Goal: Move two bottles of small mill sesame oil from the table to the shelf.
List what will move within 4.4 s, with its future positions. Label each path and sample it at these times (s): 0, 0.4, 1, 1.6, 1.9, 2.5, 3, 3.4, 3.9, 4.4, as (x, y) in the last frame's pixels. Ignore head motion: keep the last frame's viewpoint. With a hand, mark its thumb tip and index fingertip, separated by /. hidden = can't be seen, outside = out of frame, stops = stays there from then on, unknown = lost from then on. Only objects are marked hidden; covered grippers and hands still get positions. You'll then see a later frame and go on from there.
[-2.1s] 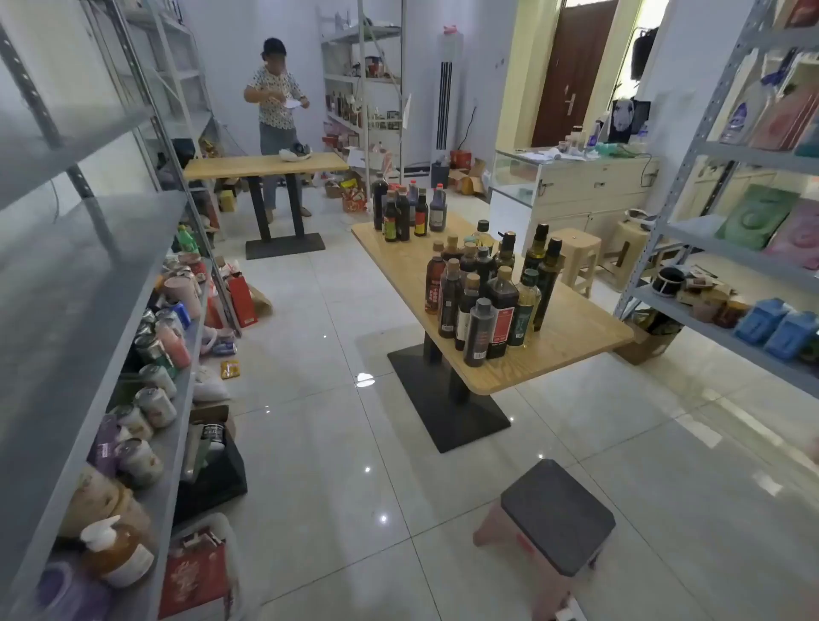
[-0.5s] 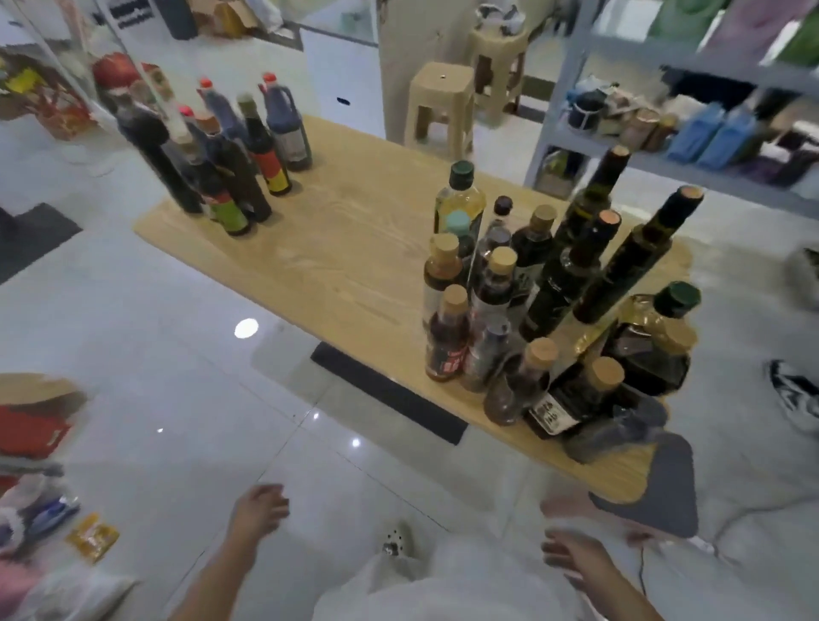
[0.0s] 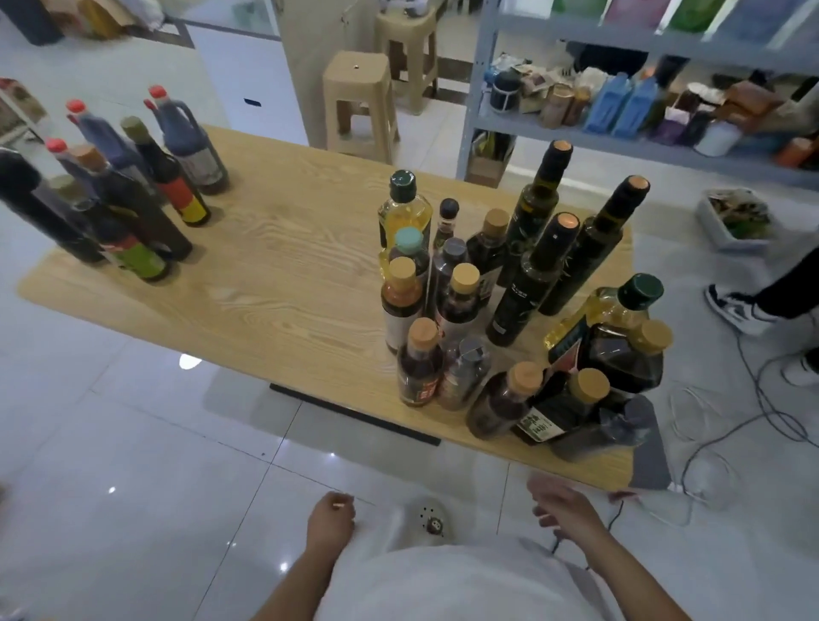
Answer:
sesame oil bottle with red and black label: (420, 365) (420, 365) (411, 354) (417, 364) (418, 369) (413, 373) (391, 306) (363, 256) (112, 331) hidden
sesame oil bottle with red and black label: (502, 402) (502, 402) (500, 400) (492, 403) (489, 404) (475, 411) (473, 341) (461, 260) (204, 272) hidden
left hand: (347, 516)/(353, 511) (413, 407)/(404, 353) (417, 379)/(416, 337) (426, 397)/(420, 342) (424, 397)/(413, 353) (421, 398)/(414, 353) (391, 289)/(410, 295) (342, 232)/(385, 247) (40, 296)/(124, 276) unknown
right hand: (534, 496)/(534, 498) (492, 449)/(499, 437) (476, 420)/(513, 404) (463, 421)/(505, 399) (457, 425)/(497, 392) (440, 440)/(475, 395) (468, 329)/(464, 312) (451, 229)/(431, 234) (160, 259)/(164, 251) unknown

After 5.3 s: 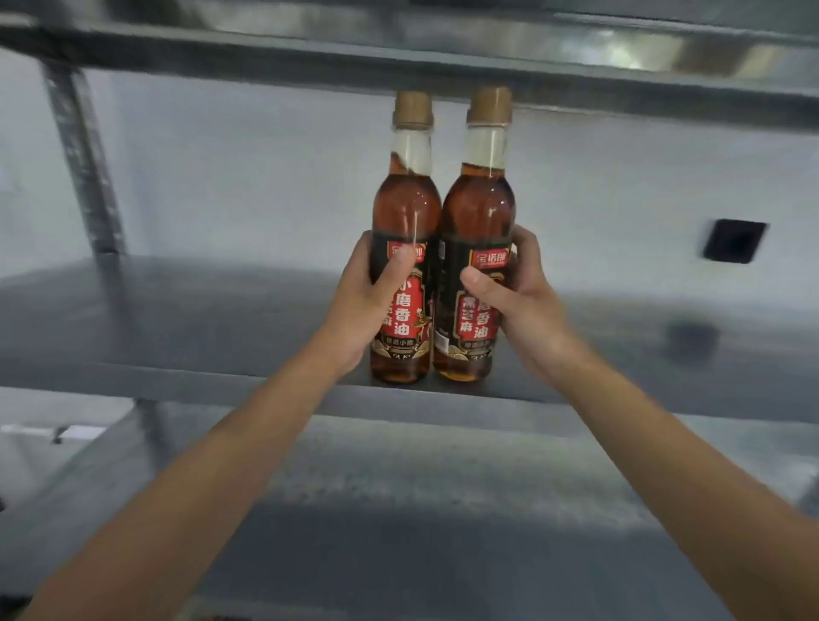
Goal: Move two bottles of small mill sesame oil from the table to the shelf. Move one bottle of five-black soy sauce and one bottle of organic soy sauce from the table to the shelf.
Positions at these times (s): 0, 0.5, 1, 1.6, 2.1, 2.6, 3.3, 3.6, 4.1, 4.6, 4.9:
sesame oil bottle with red and black label: (404, 250) (332, 227) (327, 224) stops
sesame oil bottle with red and black label: (473, 247) (386, 229) (380, 226) stops
left hand: (418, 245)/(407, 225) (343, 231)/(330, 211) (334, 234)/(332, 214) (390, 402)/(384, 384) outside unknown
right hand: (459, 268)/(487, 224) (370, 244)/(397, 213) (369, 244)/(389, 217) (443, 369)/(451, 368) outside unknown

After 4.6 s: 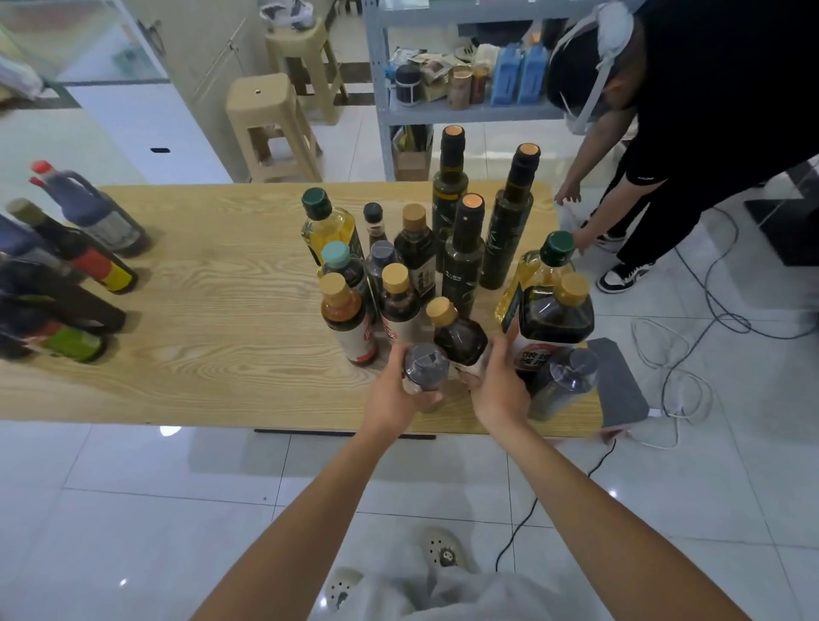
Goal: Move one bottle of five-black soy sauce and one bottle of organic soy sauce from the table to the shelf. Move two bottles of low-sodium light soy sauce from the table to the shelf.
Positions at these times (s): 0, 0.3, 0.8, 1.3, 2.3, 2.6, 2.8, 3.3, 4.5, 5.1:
dark five-black soy sauce bottle: (425, 371) (410, 376) (335, 407) outside hidden hidden hidden hidden hidden hidden
organic soy sauce bottle with cream label: (462, 343) (457, 352) (407, 375) (74, 386) hidden hidden hidden hidden hidden hidden
left hand: (444, 398)/(423, 350) (428, 404)/(407, 358) (349, 407)/(316, 373) outside unknown
right hand: (470, 371)/(494, 335) (458, 380)/(479, 356) (409, 394)/(417, 362) (95, 409)/(94, 377) unknown

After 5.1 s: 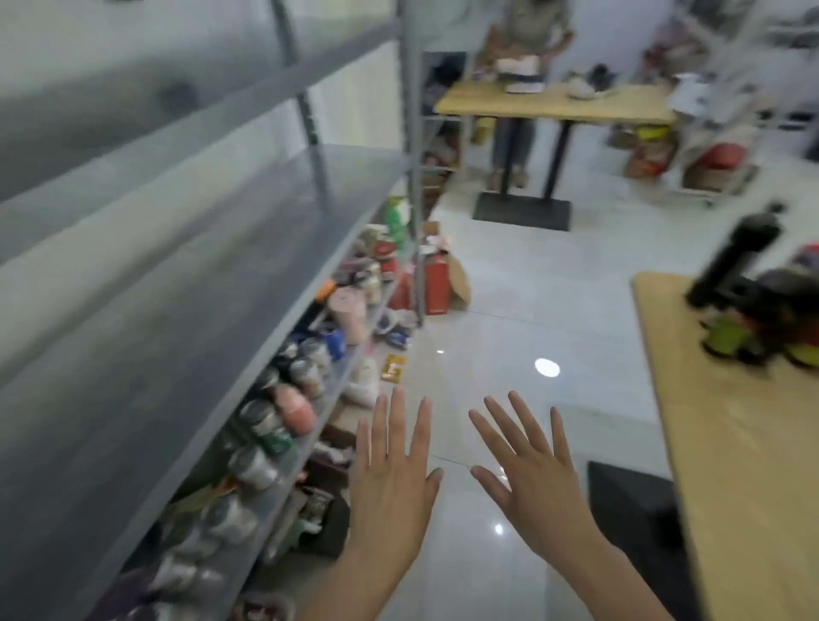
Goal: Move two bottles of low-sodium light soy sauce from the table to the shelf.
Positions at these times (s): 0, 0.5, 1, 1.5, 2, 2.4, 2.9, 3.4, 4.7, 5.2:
low-sodium soy sauce bottle with white and red label: outside outside outside outside outside outside (787, 597) (432, 471) hidden hidden
low-sodium soy sauce bottle with white and red label: outside outside outside outside outside outside outside (531, 458) hidden hidden
left hand: (441, 488)/(421, 404) outside/(812, 548) outside outside outside outside outside (464, 475)/(453, 425) unknown
right hand: (476, 457)/(477, 418) outside outside outside outside outside outside (517, 445)/(527, 427) unknown

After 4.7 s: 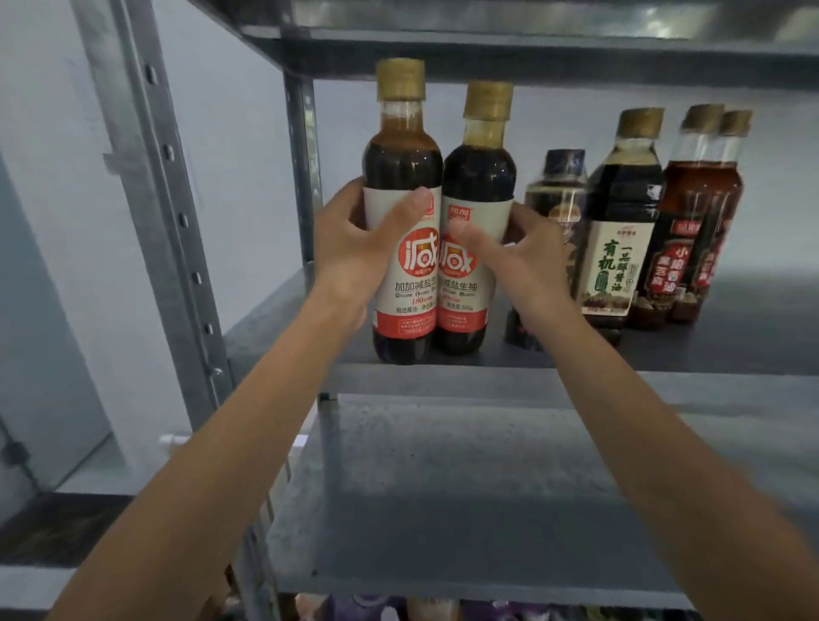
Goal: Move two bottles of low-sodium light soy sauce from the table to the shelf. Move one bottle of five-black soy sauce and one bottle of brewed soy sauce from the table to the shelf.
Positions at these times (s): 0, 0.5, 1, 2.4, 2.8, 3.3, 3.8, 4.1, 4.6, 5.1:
low-sodium soy sauce bottle with white and red label: (472, 222) (460, 224) (538, 244) stops
left hand: (425, 192)/(404, 185) (419, 204)/(401, 194) (417, 354)/(387, 313) unknown
right hand: (450, 222)/(467, 211) (448, 231)/(471, 208) (470, 372)/(491, 334) unknown

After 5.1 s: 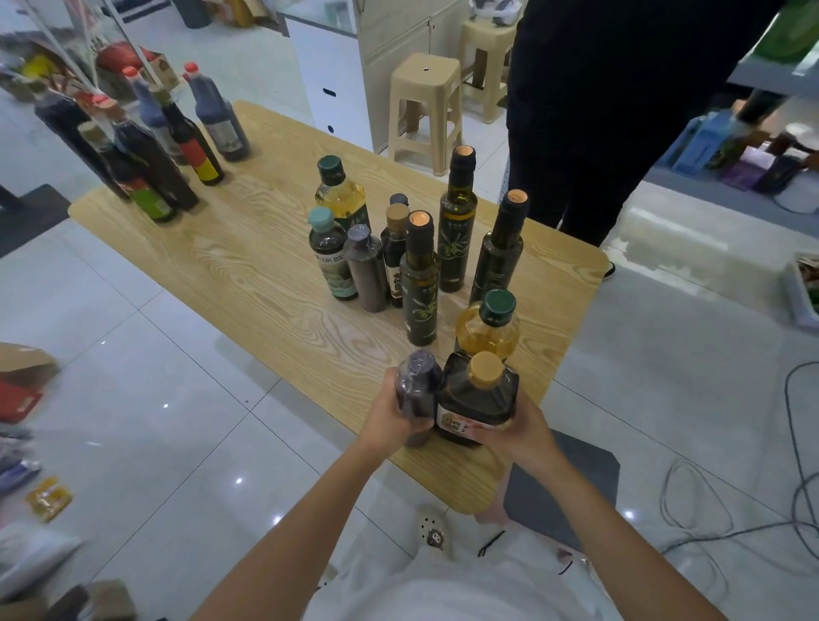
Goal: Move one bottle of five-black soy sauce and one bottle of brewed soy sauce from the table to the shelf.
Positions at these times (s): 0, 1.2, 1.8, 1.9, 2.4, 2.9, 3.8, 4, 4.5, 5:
dark five-black soy sauce bottle: (417, 394) outside hidden hidden hidden hidden hidden hidden hidden hidden
large brewed soy sauce bottle: (475, 397) outside hidden hidden hidden hidden hidden hidden hidden hidden
left hand: (433, 423)/(414, 377) outside unknown
right hand: (462, 431)/(482, 380) outside unknown

